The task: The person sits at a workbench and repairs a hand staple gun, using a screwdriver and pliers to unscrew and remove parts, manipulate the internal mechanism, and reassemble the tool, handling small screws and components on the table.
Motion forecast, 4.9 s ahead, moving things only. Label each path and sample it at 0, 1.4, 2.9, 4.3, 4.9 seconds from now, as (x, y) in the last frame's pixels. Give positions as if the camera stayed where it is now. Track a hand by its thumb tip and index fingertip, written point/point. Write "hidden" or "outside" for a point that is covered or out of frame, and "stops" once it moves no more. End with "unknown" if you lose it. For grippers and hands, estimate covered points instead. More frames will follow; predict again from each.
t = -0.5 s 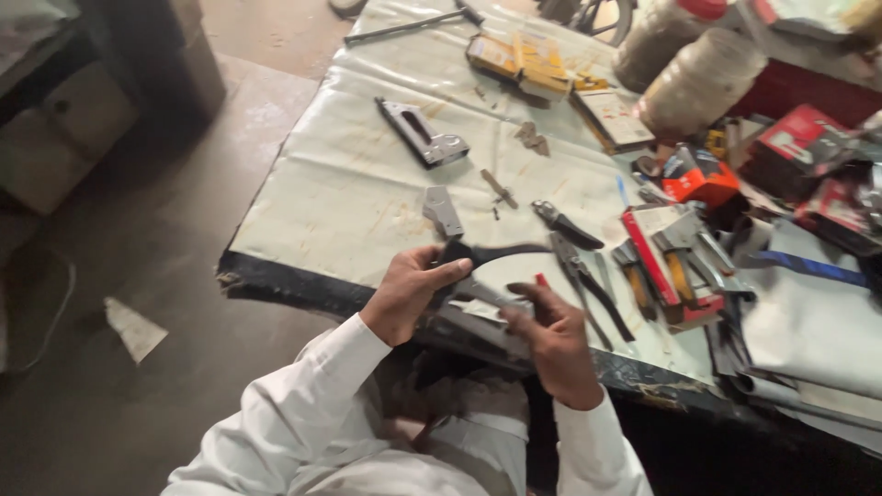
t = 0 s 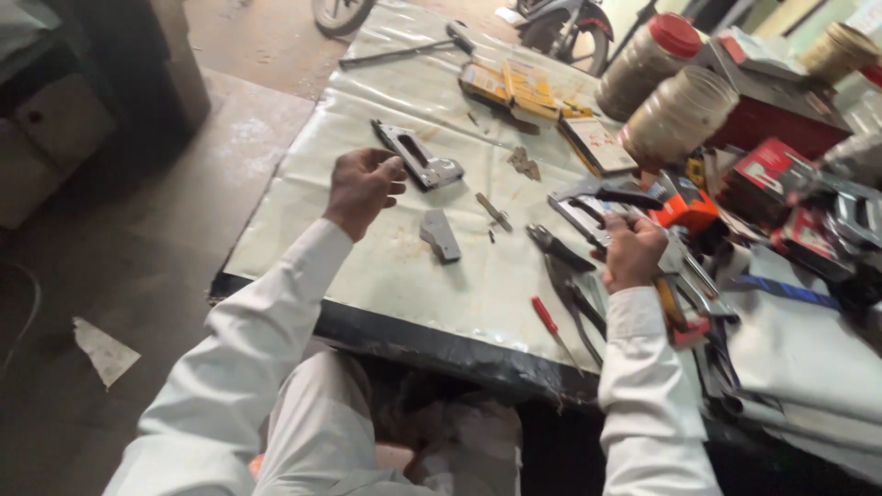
staple gun with black handle: (606, 218) (569, 198) (569, 198) (569, 198) (570, 207)
silver staple gun body: (419, 157) (402, 157) (425, 171) (418, 173) (418, 179)
left hand: (401, 161)/(405, 161) (397, 150)/(406, 151) (420, 169)/(420, 172) (419, 172)/(421, 176) (417, 170)/(423, 180)
right hand: (609, 211)/(607, 216) (552, 212)/(553, 201) (562, 197)/(568, 194) (522, 229)/(528, 221) (598, 209)/(599, 206)

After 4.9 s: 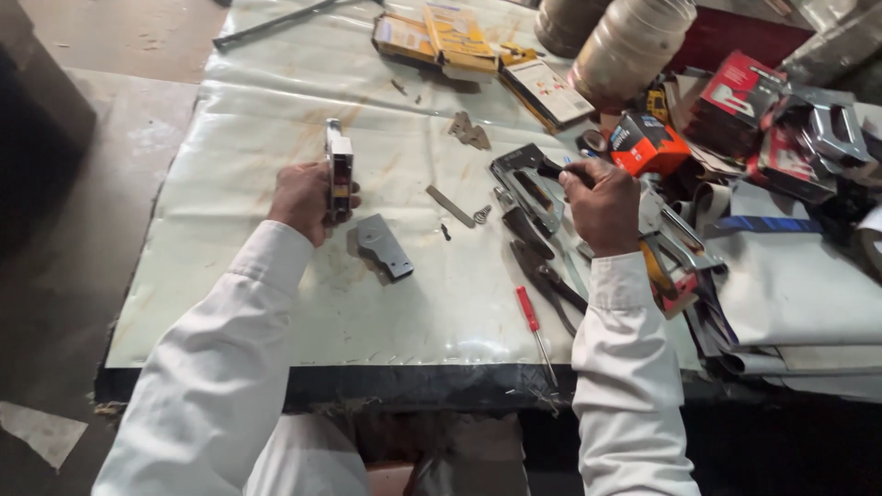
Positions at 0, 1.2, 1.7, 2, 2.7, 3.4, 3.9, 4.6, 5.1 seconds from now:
staple gun with black handle: (531, 179) (484, 181) stops
silver staple gun body: (338, 171) (370, 164) (386, 183) (395, 190) (403, 207) (407, 210) (407, 201) (381, 168) (403, 180)
dark staple gun lever handle: (524, 226) (458, 194) (435, 235) (432, 232) (437, 243) (436, 213) (417, 174) (371, 133) (419, 157)
left hand: (335, 159)/(346, 170) (358, 143)/(368, 141) (377, 159)/(374, 143) (389, 170)/(385, 154) (397, 184)/(390, 193) (405, 187)/(401, 202) (395, 186)/(406, 190) (364, 164)/(380, 169) (382, 164)/(384, 161)
right hand: (565, 173)/(565, 168) (485, 200)/(487, 177) (462, 229)/(456, 222) (450, 222)/(450, 192) (453, 240)/(449, 236) (449, 206)/(453, 180) (442, 178)/(442, 162) (437, 205)/(438, 195) (452, 169)/(447, 156)

